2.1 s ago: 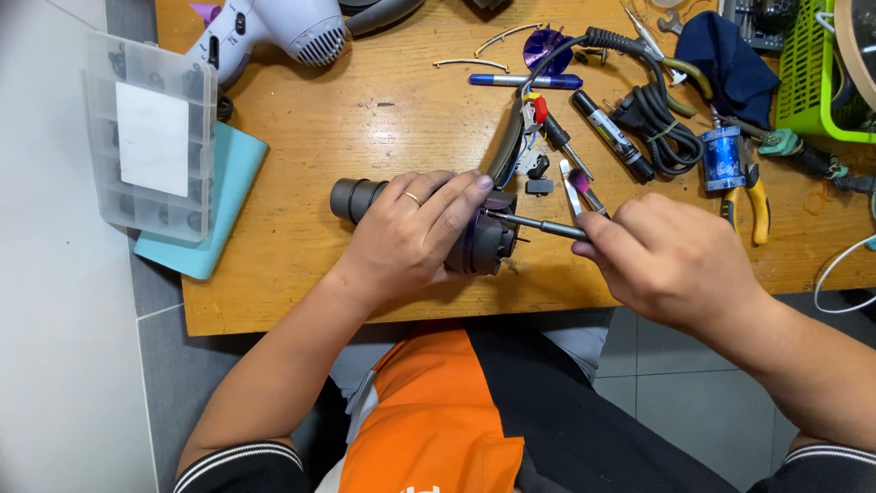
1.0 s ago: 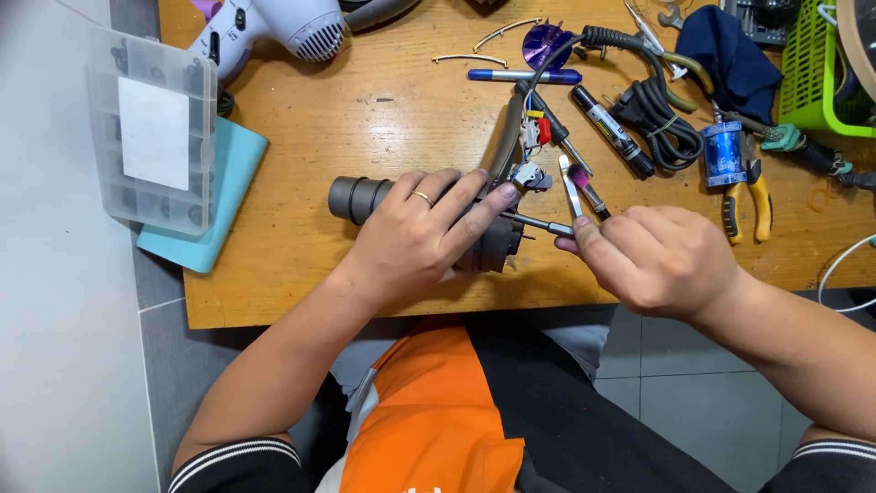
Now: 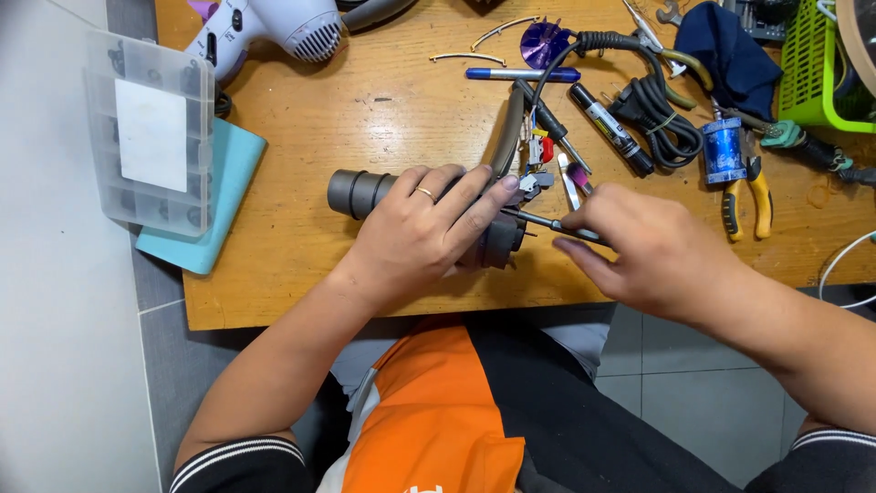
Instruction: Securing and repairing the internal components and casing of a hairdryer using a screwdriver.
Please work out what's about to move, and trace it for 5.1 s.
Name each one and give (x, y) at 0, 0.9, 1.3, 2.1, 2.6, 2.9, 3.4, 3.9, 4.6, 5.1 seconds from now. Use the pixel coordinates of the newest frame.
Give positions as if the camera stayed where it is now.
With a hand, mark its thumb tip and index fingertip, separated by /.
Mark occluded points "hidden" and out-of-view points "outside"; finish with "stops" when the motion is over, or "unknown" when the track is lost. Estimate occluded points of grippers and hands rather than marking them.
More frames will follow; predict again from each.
left hand: (493, 243)/(510, 178) (479, 222)/(510, 178) (479, 216)/(513, 178) (491, 250)/(515, 178) (488, 217)/(522, 184) (490, 250)/(508, 172) (494, 228)/(514, 176) (490, 211)/(525, 178) (492, 206)/(531, 183) (493, 209)/(535, 187)
right hand: (560, 248)/(578, 230) (568, 209)/(586, 234) (552, 257)/(564, 228) (575, 232)/(584, 221) (558, 244)/(560, 234) (571, 212)/(576, 215) (559, 259)/(571, 217) (565, 234)/(572, 234) (566, 235)/(569, 236) (564, 240)/(574, 224)

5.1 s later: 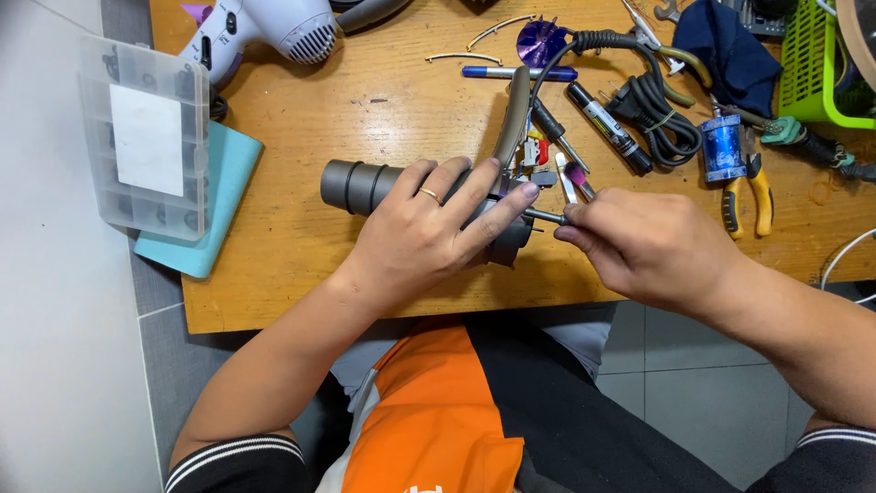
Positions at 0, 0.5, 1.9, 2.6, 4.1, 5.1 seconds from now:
dark grey hairdryer body with wired switches: (435, 208) (436, 210) (434, 211) (438, 191) (439, 187) (437, 179)
slim dark grey screwdriver: (578, 223) (575, 216) (555, 239) (560, 247) (561, 247) (564, 240)
left hand: (490, 209)/(532, 186) (487, 216)/(524, 174) (480, 270)/(494, 188) (446, 192)/(473, 169) (454, 187)/(481, 175) (454, 183)/(482, 171)
right hand: (562, 239)/(572, 223) (573, 203)/(583, 216) (546, 247)/(550, 243) (554, 251)/(554, 260) (551, 253)/(553, 260) (550, 250)/(554, 252)

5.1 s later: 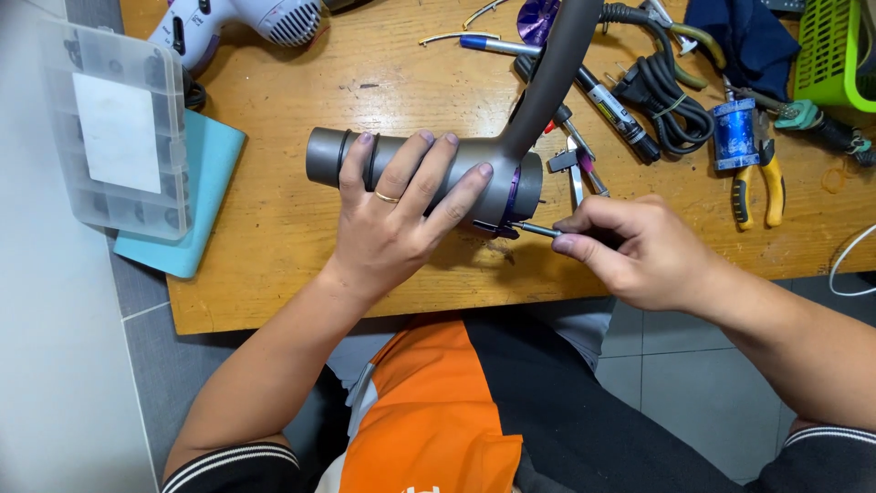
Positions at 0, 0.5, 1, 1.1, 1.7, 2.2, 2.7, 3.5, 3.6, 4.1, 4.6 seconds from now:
dark grey hairdryer body with wired switches: (438, 175) (439, 179) (439, 175) (439, 175) (443, 172) (439, 181) (446, 192) (444, 193) (442, 191) (408, 150) (411, 149)
slim dark grey screwdriver: (572, 237) (572, 245) (572, 230) (571, 231) (576, 236) (634, 204) (590, 224) (578, 213) (581, 202) (617, 174) (538, 226)
left hand: (457, 179)/(487, 167) (475, 182)/(490, 175) (456, 173)/(486, 159) (451, 172)/(487, 159) (443, 175)/(480, 158) (436, 229)/(397, 119) (437, 231)/(406, 132) (443, 235)/(417, 139) (454, 228)/(416, 139) (410, 192)/(400, 99) (415, 200)/(416, 98)
right hand: (558, 248)/(561, 249) (557, 249)/(560, 257) (561, 235)/(564, 204) (567, 236)/(561, 216) (572, 249)/(562, 219) (655, 228)/(649, 201) (597, 224)/(587, 223) (571, 191)/(599, 225) (570, 188)/(601, 212) (620, 184)/(625, 164) (534, 233)/(537, 216)

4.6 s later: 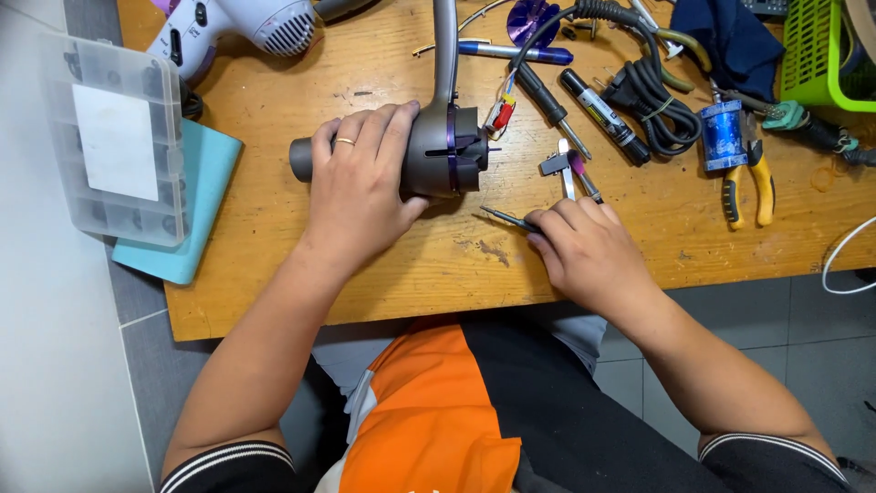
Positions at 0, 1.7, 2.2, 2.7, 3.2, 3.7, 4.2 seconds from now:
dark grey hairdryer body with wired switches: (408, 153) (375, 163) (375, 163) (375, 163) (407, 163) (392, 158) (432, 178)
left hand: (412, 204)/(412, 104) (385, 364)/(408, 370) outside/(432, 477) (424, 324)/(447, 300) (432, 208)/(438, 97) (386, 228)/(402, 98) (399, 230)/(446, 138)

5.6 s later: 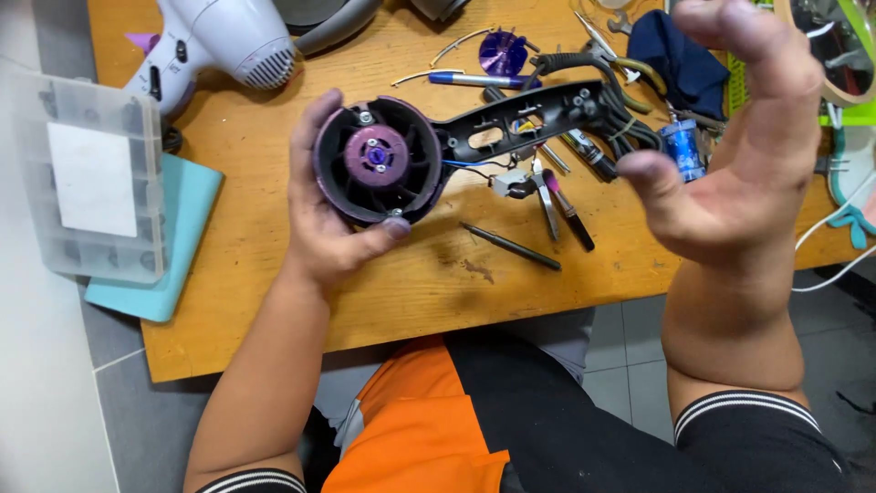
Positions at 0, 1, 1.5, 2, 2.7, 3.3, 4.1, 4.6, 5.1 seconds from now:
dark grey hairdryer body with wired switches: (381, 162) (386, 190) (386, 194) (420, 181) (411, 187) (399, 181) (416, 178) (411, 178) (400, 195)
purple fan impeller: (502, 53) (502, 53) (498, 38) (551, 64) (447, 175) (435, 167) (493, 121) (469, 134) (420, 168)
left hand: (400, 229)/(335, 107) (428, 226)/(400, 167) (440, 225)/(395, 162) (468, 231)/(380, 134) (473, 238)/(376, 140) (466, 234)/(372, 131) (467, 238)/(376, 133) (465, 224)/(351, 129) (461, 214)/(381, 125)
right hand: (625, 164)/(710, 23) (552, 66)/(564, 34) (483, 50)/(504, 16) (538, 122)/(554, 38) (448, 236)/(448, 120) (433, 229)/(430, 109) (550, 94)/(498, 64) (513, 134)/(482, 82) (424, 232)/(447, 125)

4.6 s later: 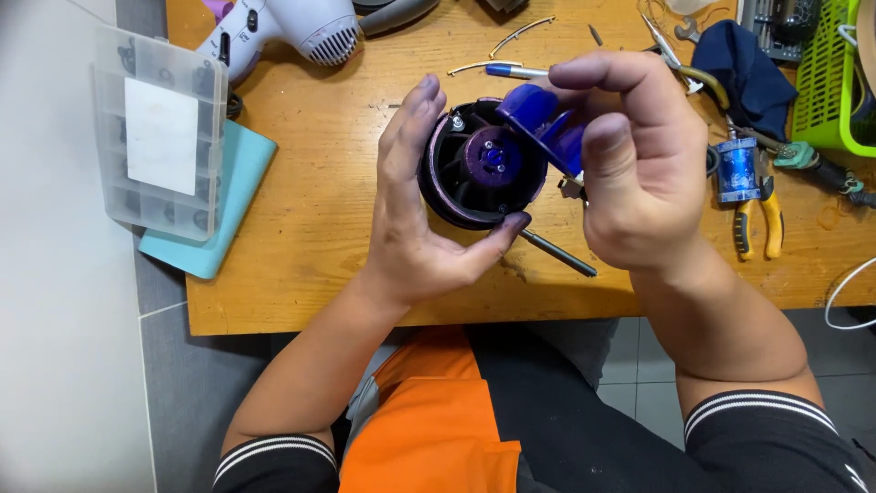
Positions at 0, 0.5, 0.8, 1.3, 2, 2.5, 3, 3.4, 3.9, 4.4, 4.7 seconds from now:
dark grey hairdryer body with wired switches: (482, 164) (472, 180) (469, 179) (461, 147) (447, 164) (437, 92) (449, 153) (450, 182) (458, 163) (446, 172) (448, 178)
purple fan impeller: (547, 126) (495, 155) (491, 154) (652, 158) (561, 189) (554, 187) (554, 187) (554, 187) hidden hidden hidden
left hand: (522, 217)/(431, 109) (521, 207)/(462, 108) (521, 206)/(465, 111) (497, 197)/(443, 110) (465, 219)/(421, 138) (435, 106)/(404, 19) (422, 95)/(416, 64) (445, 115)/(435, 96) (529, 190)/(515, 121) (514, 169)/(517, 137) (513, 173)/(517, 136)
right hand: (605, 129)/(567, 74) (492, 219)/(534, 114) (489, 217)/(525, 114) (701, 187)/(679, 128) (560, 201)/(581, 170) (572, 127)/(568, 85) (573, 131)/(596, 87) (554, 156)/(554, 119) (535, 160)/(536, 136) (528, 162)/(531, 143) (529, 160)/(529, 141)

